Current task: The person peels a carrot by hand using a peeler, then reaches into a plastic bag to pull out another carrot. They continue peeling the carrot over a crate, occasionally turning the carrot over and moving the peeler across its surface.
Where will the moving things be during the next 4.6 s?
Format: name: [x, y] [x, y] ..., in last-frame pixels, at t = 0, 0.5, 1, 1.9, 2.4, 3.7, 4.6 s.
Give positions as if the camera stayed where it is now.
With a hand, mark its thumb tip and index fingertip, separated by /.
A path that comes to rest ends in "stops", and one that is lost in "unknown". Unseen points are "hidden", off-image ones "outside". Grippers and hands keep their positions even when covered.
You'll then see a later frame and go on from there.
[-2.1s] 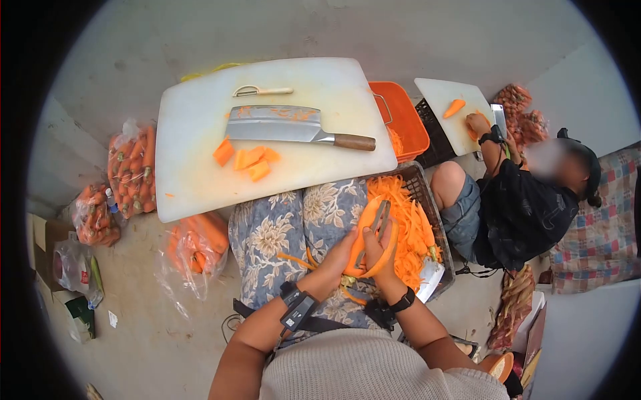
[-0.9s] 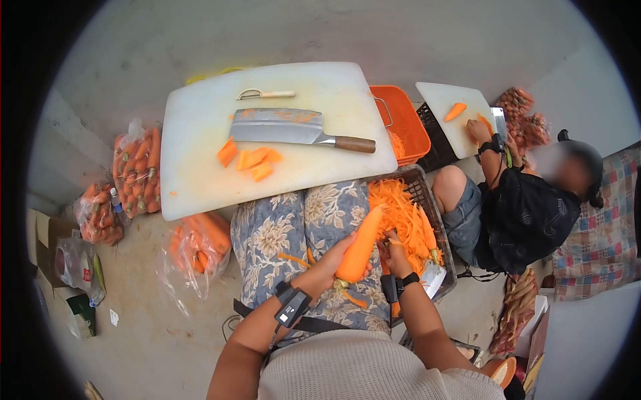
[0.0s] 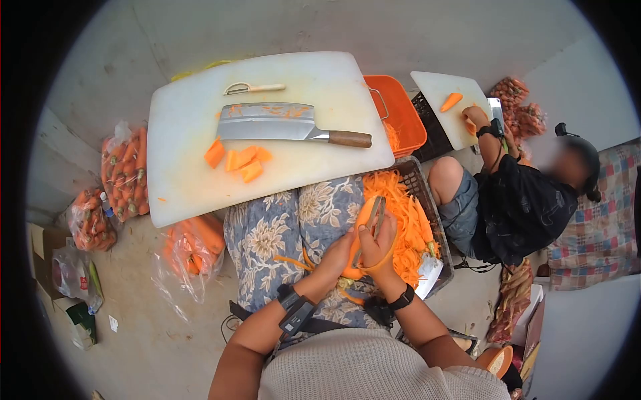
metal peeler: [372, 224] [372, 212] [382, 195] [388, 240] [394, 233] [385, 192] [373, 233]
left hand: [351, 230]/[366, 230] [347, 225]/[365, 236] [354, 228]/[366, 247] [355, 236]/[368, 253] [351, 235]/[368, 238] [355, 230]/[368, 244] [349, 234]/[365, 237]
right hand: [361, 230]/[372, 217] [362, 216]/[371, 208] [374, 194]/[377, 201] [388, 230]/[386, 233] [380, 240]/[391, 223] [380, 192]/[378, 199] [365, 238]/[377, 224]

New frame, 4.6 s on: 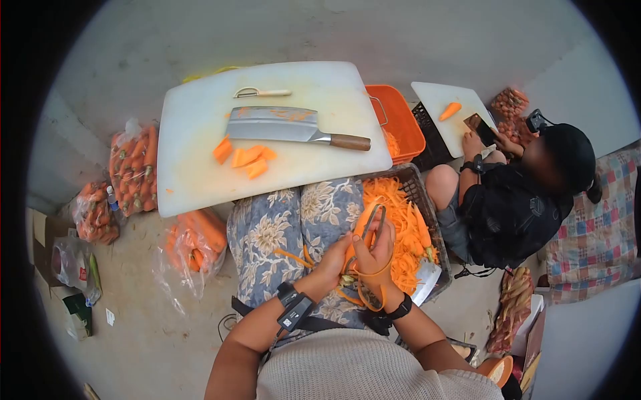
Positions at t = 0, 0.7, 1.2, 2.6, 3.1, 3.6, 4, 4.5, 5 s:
large orange carrot: [359, 235] [362, 249] [363, 244] [355, 229] [357, 244] [356, 244] [356, 237] [355, 238] [359, 247]
metal peeler: [371, 230] [380, 199] [377, 203] [370, 222] [383, 196] [387, 229] [400, 220] [367, 223] [378, 199]
right hand: [362, 235]/[375, 222] [370, 201]/[376, 205] [375, 193]/[376, 200] [359, 228]/[371, 217] [374, 198]/[378, 204] [389, 213]/[389, 216] [389, 223]/[393, 216] [356, 227]/[369, 222] [368, 204]/[373, 205]

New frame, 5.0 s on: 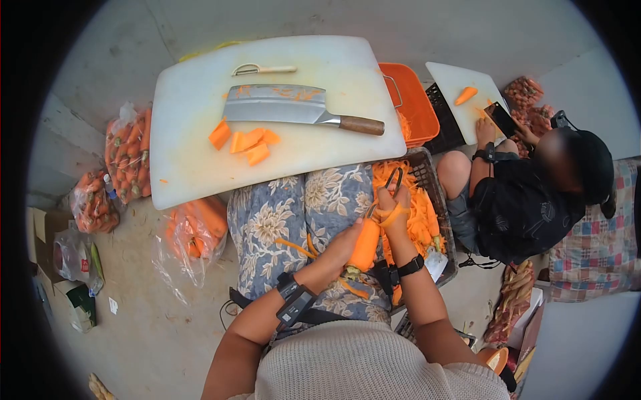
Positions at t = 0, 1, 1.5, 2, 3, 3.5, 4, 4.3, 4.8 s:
metal peeler: [389, 188] [403, 226] [380, 221] [381, 199] [402, 212] [413, 220] [397, 209] [399, 193] [393, 203]
left hand: [360, 217]/[374, 235] [353, 221]/[373, 237] [359, 228]/[375, 231] [358, 223]/[372, 238] [361, 227]/[372, 241] [363, 229]/[374, 236] stops
right hand: [377, 193]/[383, 193] [404, 219]/[400, 218] [367, 229]/[380, 220] [372, 201]/[381, 200] [385, 207]/[384, 209] [398, 227]/[403, 215] [387, 210]/[396, 210] [393, 190]/[395, 198] [394, 193]/[391, 197]

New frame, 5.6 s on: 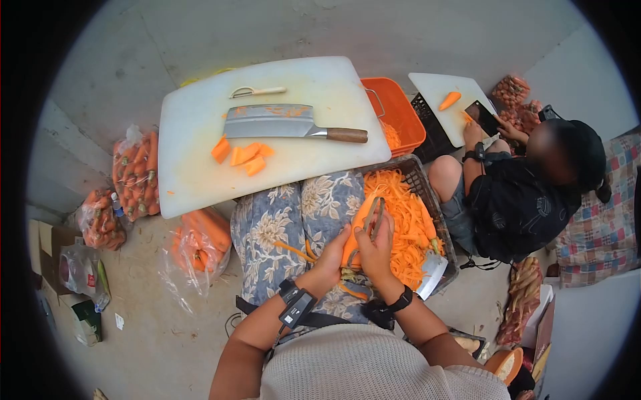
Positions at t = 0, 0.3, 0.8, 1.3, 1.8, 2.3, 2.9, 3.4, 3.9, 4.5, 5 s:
metal peeler: [372, 222] [374, 215] [389, 190] [389, 203] [389, 220] [378, 208] [386, 188] [394, 227] [372, 219] [385, 192] [394, 189]
left hand: [345, 224]/[363, 227] [350, 223]/[365, 230] [353, 222]/[365, 235] [352, 225]/[365, 240] [348, 228]/[365, 234] [352, 228]/[364, 234] [355, 225]/[367, 237] [344, 225]/[366, 237] [347, 227]/[364, 230] [352, 223]/[364, 236] [354, 224]/[366, 239]
right hand: [362, 229]/[373, 215] [363, 220]/[374, 214] [378, 192]/[383, 197] [392, 195]/[388, 198] [378, 227]/[383, 219] [367, 212]/[379, 206] [381, 188]/[383, 198] [396, 215]/[396, 219] [361, 224]/[379, 210] [377, 195]/[382, 197] [385, 188]/[385, 195]

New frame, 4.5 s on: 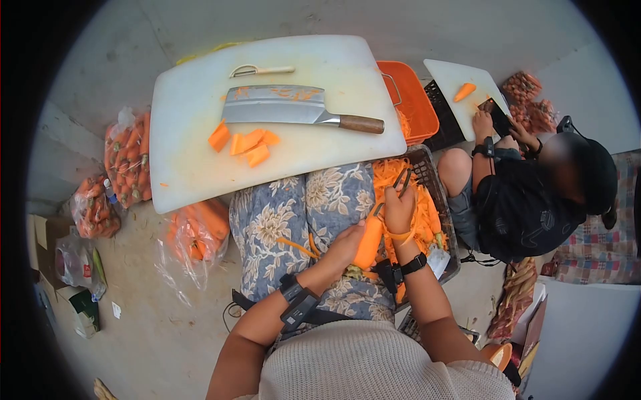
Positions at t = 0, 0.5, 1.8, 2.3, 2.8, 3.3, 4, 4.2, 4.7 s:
large orange carrot: [371, 238] [374, 236] [372, 241] [375, 237] [369, 232] [370, 224] [372, 236] [373, 236] [370, 231]
metal peeler: [397, 187] [404, 182] [387, 197] [397, 182] [393, 226] [390, 219] [396, 185] [401, 182] [395, 227]
right hand: [388, 189]/[393, 192] [395, 181]/[395, 188] [380, 198]/[387, 201] [391, 179]/[390, 187] [394, 213]/[389, 216] [379, 227]/[388, 219] [390, 187]/[396, 189] [396, 179]/[398, 188] [395, 214]/[393, 219]

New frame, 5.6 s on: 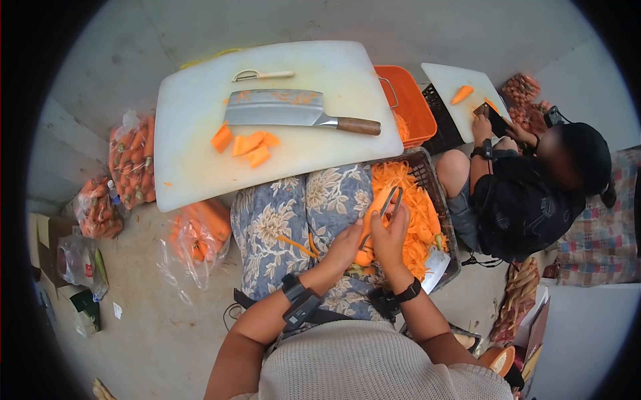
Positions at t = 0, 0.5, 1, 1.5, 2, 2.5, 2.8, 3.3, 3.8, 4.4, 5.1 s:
large orange carrot: [367, 233] [372, 235] [372, 234] [373, 231] [365, 240] [369, 240] [371, 240] [373, 235] [375, 234] [371, 231] [372, 218]
metal peeler: [387, 208] [406, 181] [392, 225] [401, 219] [380, 210] [383, 195] [386, 190] [395, 178] [398, 181] [410, 212] [383, 210]
left hand: [357, 221]/[368, 226] [363, 221]/[373, 234] [360, 224]/[372, 236] [358, 228]/[373, 232] [355, 222]/[368, 227] [359, 220]/[374, 232] [360, 221]/[374, 234] [363, 222]/[375, 235] [365, 223]/[377, 236] [359, 223]/[373, 237] [360, 222]/[371, 226]
right hand: [374, 215]/[386, 211] [394, 183]/[404, 185] [392, 207]/[392, 211] [387, 227]/[395, 215] [371, 217]/[386, 203] [374, 199]/[386, 195] [377, 194]/[386, 193] [385, 184]/[390, 187] [389, 179]/[390, 184] [410, 200]/[407, 204] [370, 222]/[380, 213]

